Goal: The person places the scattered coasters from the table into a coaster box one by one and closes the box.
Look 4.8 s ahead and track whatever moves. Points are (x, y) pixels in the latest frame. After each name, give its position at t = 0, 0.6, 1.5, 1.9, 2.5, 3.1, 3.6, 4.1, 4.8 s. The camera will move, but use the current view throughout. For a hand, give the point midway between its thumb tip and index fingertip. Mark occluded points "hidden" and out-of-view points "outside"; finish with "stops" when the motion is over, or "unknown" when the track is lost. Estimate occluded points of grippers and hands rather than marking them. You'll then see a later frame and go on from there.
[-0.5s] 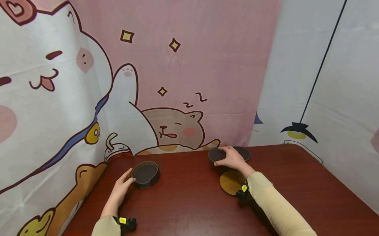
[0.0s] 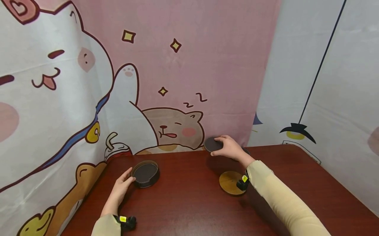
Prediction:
dark round coaster: (214, 145) (202, 154) (171, 161) (158, 166) (149, 171) (144, 171) stops
right hand: (217, 147) (204, 156) (174, 163) (161, 168) (153, 171) (156, 171) (185, 162) (233, 154) (244, 152)

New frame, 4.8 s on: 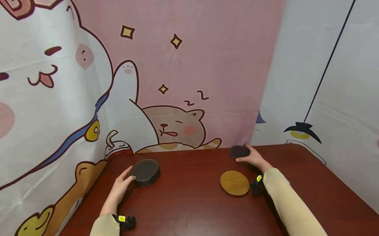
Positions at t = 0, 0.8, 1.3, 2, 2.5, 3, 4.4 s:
dark round coaster: (240, 153) (239, 153) (240, 152) (227, 146) (212, 150) (186, 157) (153, 170)
right hand: (246, 152) (244, 155) (244, 153) (231, 148) (215, 152) (190, 160) (156, 170)

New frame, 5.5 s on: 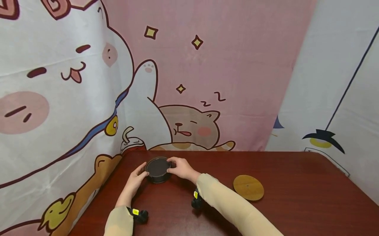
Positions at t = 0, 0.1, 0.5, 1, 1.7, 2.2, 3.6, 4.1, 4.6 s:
round wooden lid: (249, 187) (249, 187) (249, 187) (249, 187) (249, 187) (249, 187) (250, 182) (248, 179) (241, 174)
right hand: (171, 166) (172, 166) (192, 166) (237, 171) (256, 184) (255, 188) (254, 185) (253, 182) (246, 178)

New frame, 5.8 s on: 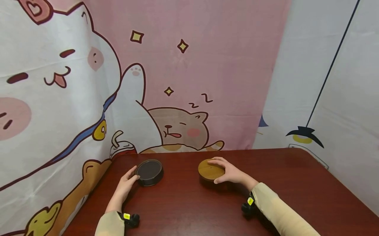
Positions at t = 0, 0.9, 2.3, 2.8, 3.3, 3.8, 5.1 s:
round wooden lid: (211, 169) (197, 165) (174, 165) (164, 166) (159, 167) (153, 167) (149, 168)
right hand: (216, 172) (201, 169) (177, 168) (167, 168) (162, 169) (158, 168) (180, 168)

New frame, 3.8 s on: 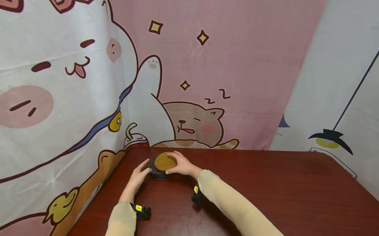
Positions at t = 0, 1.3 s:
right hand: (170, 163) (193, 165)

